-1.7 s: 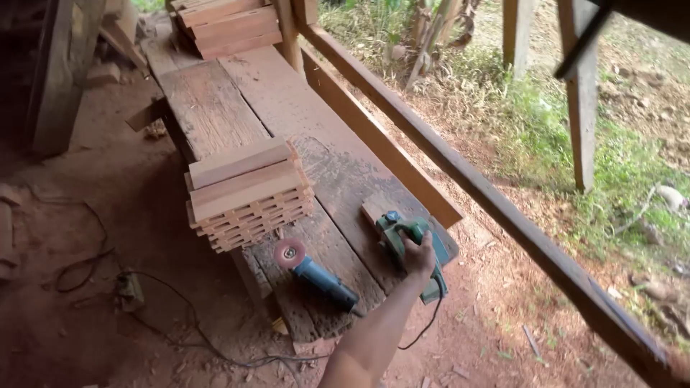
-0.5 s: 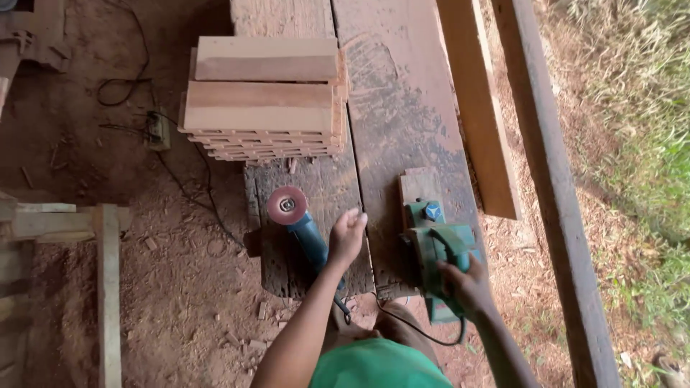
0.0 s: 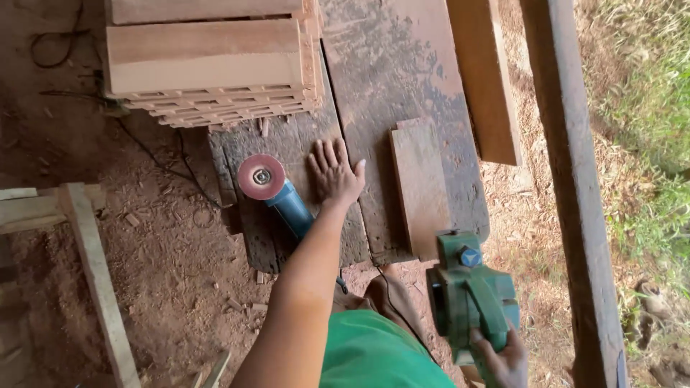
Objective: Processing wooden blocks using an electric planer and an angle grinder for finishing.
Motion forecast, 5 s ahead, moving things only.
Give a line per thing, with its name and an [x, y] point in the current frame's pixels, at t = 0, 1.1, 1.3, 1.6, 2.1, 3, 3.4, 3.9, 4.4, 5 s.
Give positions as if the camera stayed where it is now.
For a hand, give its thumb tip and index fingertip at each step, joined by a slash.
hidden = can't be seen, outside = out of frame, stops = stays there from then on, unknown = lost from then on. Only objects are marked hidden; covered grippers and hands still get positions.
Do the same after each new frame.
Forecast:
green electric planer: [471, 299] [438, 239] [434, 222] [426, 202] [420, 174] [410, 99] [466, 252] [459, 277] [460, 280] [461, 290]
left hand: [358, 161]/[339, 148] [363, 167]/[340, 145] [363, 168]/[339, 146] [363, 169]/[338, 147] [364, 168]/[339, 148] [362, 165]/[340, 143] [366, 161]/[350, 142] [433, 239]/[451, 223] [447, 245]/[446, 218] [373, 187]/[368, 148]
right hand: [467, 331]/[471, 315] [441, 268]/[443, 270] [437, 249]/[439, 252] [430, 228]/[432, 233] [423, 193]/[426, 202] [417, 112]/[422, 123] [462, 276]/[466, 268] [442, 310]/[455, 279] [441, 311]/[452, 282] [459, 325]/[466, 308]

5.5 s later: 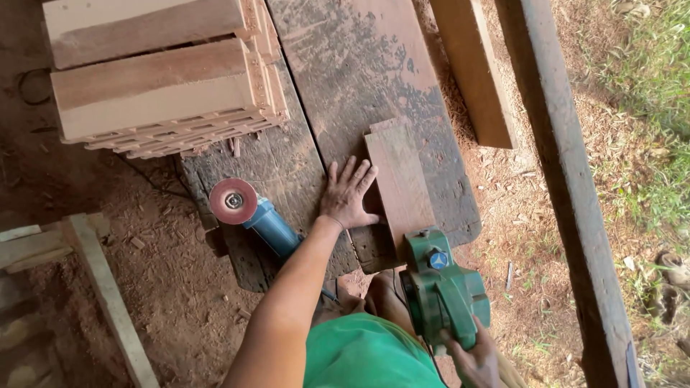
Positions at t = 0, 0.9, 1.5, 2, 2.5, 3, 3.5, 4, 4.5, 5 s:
green electric planer: [444, 295] [439, 245] [422, 189] [402, 140] [477, 244] [475, 304] [474, 300] [463, 304] [452, 270] [446, 239]
left hand: [377, 218]/[375, 166] [380, 222]/[373, 168] [371, 204]/[376, 169] [381, 224]/[371, 178] [385, 209]/[388, 185] [445, 262]/[481, 240] [456, 264]/[453, 243] [372, 179]/[355, 144] [383, 198]/[370, 158] [384, 201]/[371, 162]
right hand: [442, 338]/[446, 313] [436, 284]/[442, 274] [416, 216]/[425, 219] [389, 156]/[402, 163] [479, 280]/[482, 276] [461, 343]/[472, 311] [454, 338]/[466, 306] [465, 343]/[470, 320] [451, 312]/[453, 294] [447, 277]/[449, 260]

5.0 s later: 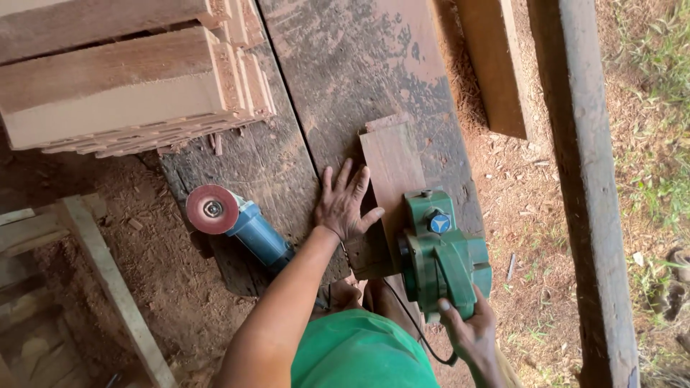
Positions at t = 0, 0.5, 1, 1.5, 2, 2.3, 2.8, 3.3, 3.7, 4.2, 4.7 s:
green electric planer: [443, 260] [426, 184] [413, 101] [474, 296] [429, 300] [427, 280] [410, 234] [377, 145] [424, 155] [459, 305] [421, 278]
left hand: [380, 211]/[367, 168] [378, 211]/[369, 174] [384, 221]/[370, 174] [382, 198]/[368, 157] [376, 202]/[377, 164] [354, 181]/[343, 153] [343, 183]/[325, 157] [347, 188]/[330, 159] [342, 187]/[326, 161] [351, 199]/[337, 164] [374, 263]/[361, 223]
right hand: [440, 304]/[445, 281] [421, 211]/[428, 214] [409, 130]/[422, 143] [476, 345]/[481, 330] [432, 344]/[436, 319] [428, 325]/[431, 316] [414, 273]/[419, 269] [377, 167]/[383, 182] [435, 192]/[443, 188] [460, 356]/[465, 341] [412, 315]/[417, 291]

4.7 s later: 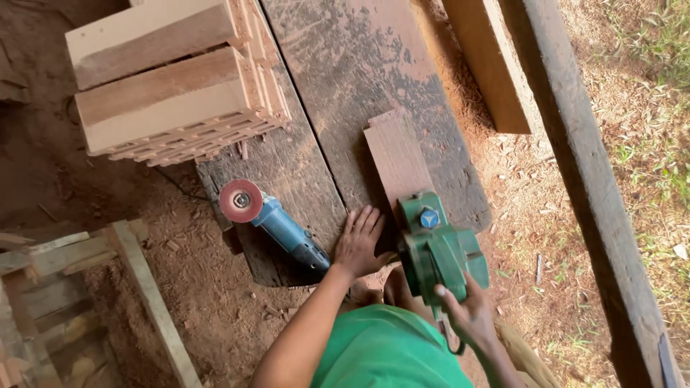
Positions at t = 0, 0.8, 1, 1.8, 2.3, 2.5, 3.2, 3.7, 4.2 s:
green electric planer: [441, 254] [508, 205] [522, 282] [515, 283] [511, 292] [510, 297] [502, 315] [486, 322] [460, 299]
slotted wooden block: [400, 169] [400, 169] [410, 180] [392, 194] [402, 189] [404, 186] [410, 180] stops
left hand: [395, 252]/[381, 216] [395, 209]/[371, 187] [451, 194]/[390, 169] [405, 215]/[386, 182] [428, 229]/[396, 212] [427, 221]/[395, 202] [376, 228]/[372, 214] [428, 268]/[404, 216] [423, 243]/[405, 212]
right hand: [436, 288]/[439, 270] [493, 243]/[507, 244] [511, 312]/[542, 282] [513, 307]/[525, 294] unknown

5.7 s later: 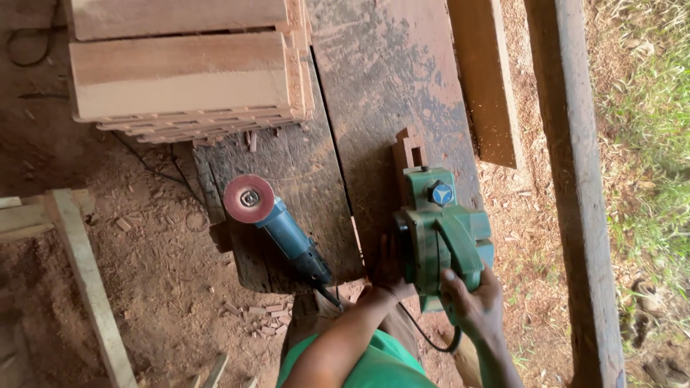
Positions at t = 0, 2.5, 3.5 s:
green electric planer: [443, 239] hidden [504, 307]
slotted wooden block: [410, 162] [400, 213] [390, 199]
left hand: [420, 258]/[408, 236] [381, 224]/[374, 213] [379, 225]/[374, 223]

